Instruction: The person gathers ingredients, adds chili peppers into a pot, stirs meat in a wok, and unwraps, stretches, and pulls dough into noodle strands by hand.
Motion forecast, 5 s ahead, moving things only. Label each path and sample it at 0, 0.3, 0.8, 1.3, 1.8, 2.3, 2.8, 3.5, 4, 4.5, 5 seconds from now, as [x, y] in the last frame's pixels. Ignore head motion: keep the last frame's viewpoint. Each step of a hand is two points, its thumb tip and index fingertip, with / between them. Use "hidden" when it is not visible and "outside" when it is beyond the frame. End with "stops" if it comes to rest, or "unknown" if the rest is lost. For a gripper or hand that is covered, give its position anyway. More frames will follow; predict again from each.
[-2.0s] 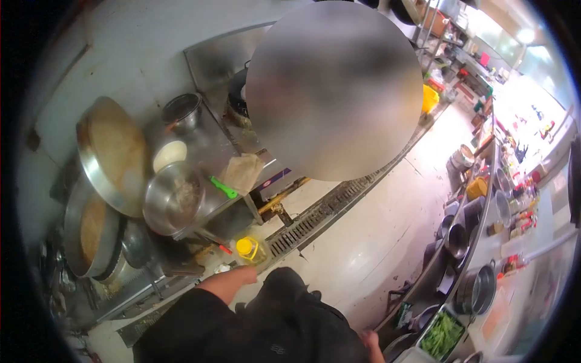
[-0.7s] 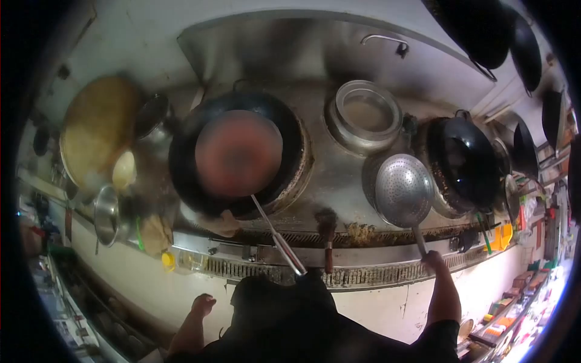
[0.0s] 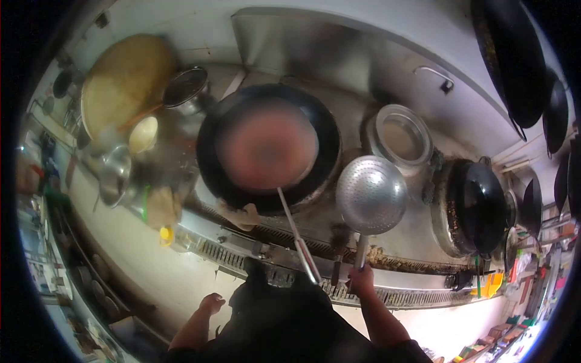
perforated steel skimmer: [370, 197] [353, 204] [324, 214] stops
long-handled steel ladle: [286, 207] [286, 207] [285, 153] [263, 194] [281, 160] [285, 125] [252, 194] [277, 165] [287, 142] [254, 194] [259, 180]
left hand: [224, 301]/[220, 297] [208, 284]/[207, 280] [186, 279]/[186, 280] [197, 291]/[197, 292] [202, 290]/[201, 290] [196, 295]/[196, 295] [198, 296]/[197, 296] [198, 293]/[197, 292] [200, 291]/[199, 290] [199, 297]/[198, 297] [199, 290]/[199, 291]
right hand: [350, 270]/[354, 269] [339, 257]/[349, 247] [291, 236]/[295, 224] [282, 231]/[275, 228] [316, 234]/[318, 218] [305, 216]/[311, 200] [272, 230]/[259, 226] [308, 251]/[310, 226] [298, 219]/[305, 200] [269, 222]/[256, 216] [279, 246]/[282, 231]

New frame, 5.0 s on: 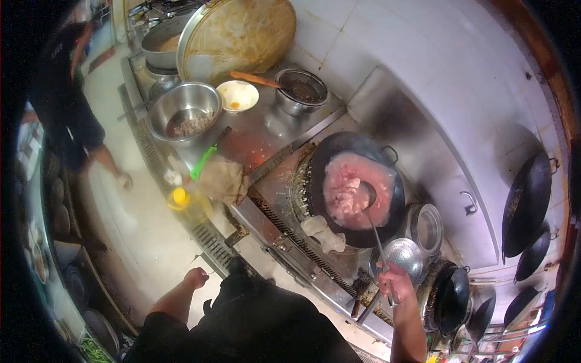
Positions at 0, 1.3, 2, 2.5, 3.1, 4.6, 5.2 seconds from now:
long-handled steel ladle: [371, 222] [361, 228] [382, 215] [368, 211] [364, 230] [363, 236] [389, 214]
right hand: [383, 275]/[380, 265] [379, 258]/[369, 249] [384, 288]/[389, 271] [368, 272]/[376, 256] [376, 260]/[368, 252] [382, 271]/[369, 261] [387, 276]/[388, 262]

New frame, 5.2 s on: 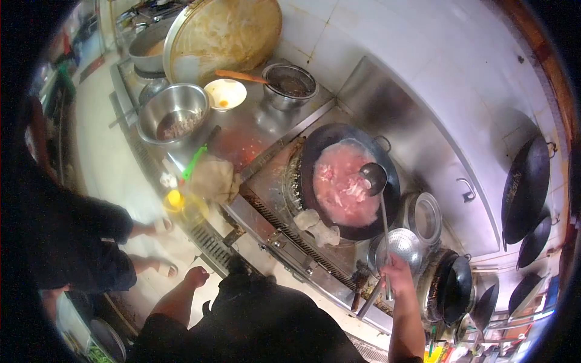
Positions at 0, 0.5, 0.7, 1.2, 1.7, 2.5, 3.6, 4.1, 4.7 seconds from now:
long-handled steel ladle: [382, 204] [356, 211] [355, 226] [374, 223] [358, 216] [364, 205] hidden hidden hidden
left hand: [208, 276]/[204, 275] [207, 281]/[204, 279] [207, 284]/[204, 281] [208, 278]/[205, 276] [209, 279]/[206, 278] [198, 324]/[200, 324] [158, 353]/[160, 353] [96, 313]/[98, 313] [57, 244]/[59, 244]
right hand: [383, 268]/[384, 254] [363, 245]/[357, 234] [374, 254]/[362, 243] [385, 279]/[379, 264] [375, 282]/[380, 261] [372, 261]/[380, 241] [224, 302]/[230, 299] [137, 255]/[141, 251] [114, 249]/[119, 248]

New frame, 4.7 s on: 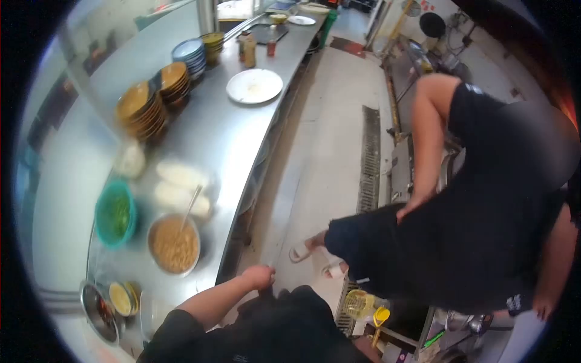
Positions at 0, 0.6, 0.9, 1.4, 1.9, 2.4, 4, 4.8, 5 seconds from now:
left hand: [274, 281]/[272, 275] [302, 151]/[297, 152] [309, 113]/[306, 115] [338, 73]/[334, 75] [338, 66]/[339, 68] [378, 50]/[377, 51] [393, 54]/[392, 54] stops
right hand: [348, 348]/[351, 349] [351, 234]/[351, 240] [367, 173]/[367, 178] [384, 121]/[385, 124] [403, 92]/[402, 95] [417, 71]/[418, 75] [452, 89]/[453, 91] [453, 105]/[456, 108] [454, 109]/[457, 113]

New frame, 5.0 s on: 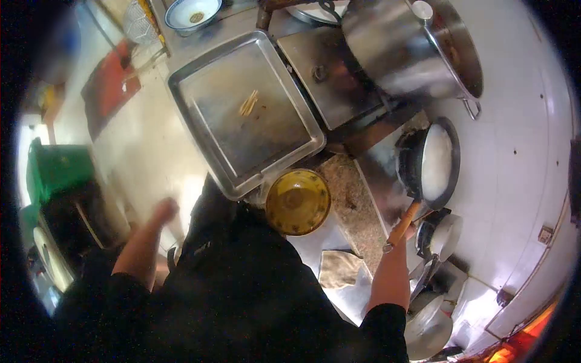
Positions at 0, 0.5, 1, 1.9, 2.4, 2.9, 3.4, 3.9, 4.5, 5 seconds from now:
left hand: [176, 209]/[174, 209] [176, 208]/[173, 208] [175, 211]/[173, 211] [174, 210]/[174, 212] [172, 210]/[172, 211] [167, 197]/[166, 196] [199, 313]/[199, 312] [265, 355]/[266, 352] outside outside
right hand: [397, 216]/[403, 213] [411, 217]/[407, 213] [414, 218]/[409, 211] [414, 218]/[410, 213] [408, 226]/[406, 222] [339, 273]/[339, 272] [279, 268]/[277, 261] [209, 346]/[205, 343] outside outside

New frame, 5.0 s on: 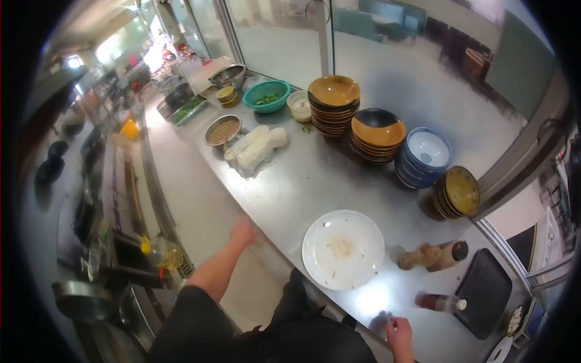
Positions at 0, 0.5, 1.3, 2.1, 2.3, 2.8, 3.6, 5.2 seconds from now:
thick plastic-wrapped dough log: [261, 148] [266, 145] [269, 169] [283, 186] stops
slim plastic-wrapped dough log: [245, 143] [245, 143] [245, 143] [254, 142] [250, 152] [327, 197] [373, 294] [364, 267]
left hand: [256, 233]/[247, 221] [260, 161]/[245, 152] [261, 178]/[263, 167] [253, 154]/[246, 144] [252, 159]/[245, 152] [306, 212]/[321, 193] [381, 306]/[397, 295] [303, 225]/[308, 223]
right hand: [389, 326]/[392, 323] [353, 343]/[354, 345] [345, 327]/[349, 327] [340, 346]/[343, 347] [343, 335]/[346, 339] [364, 314]/[365, 310] [382, 314]/[398, 294] [355, 273]/[379, 262]

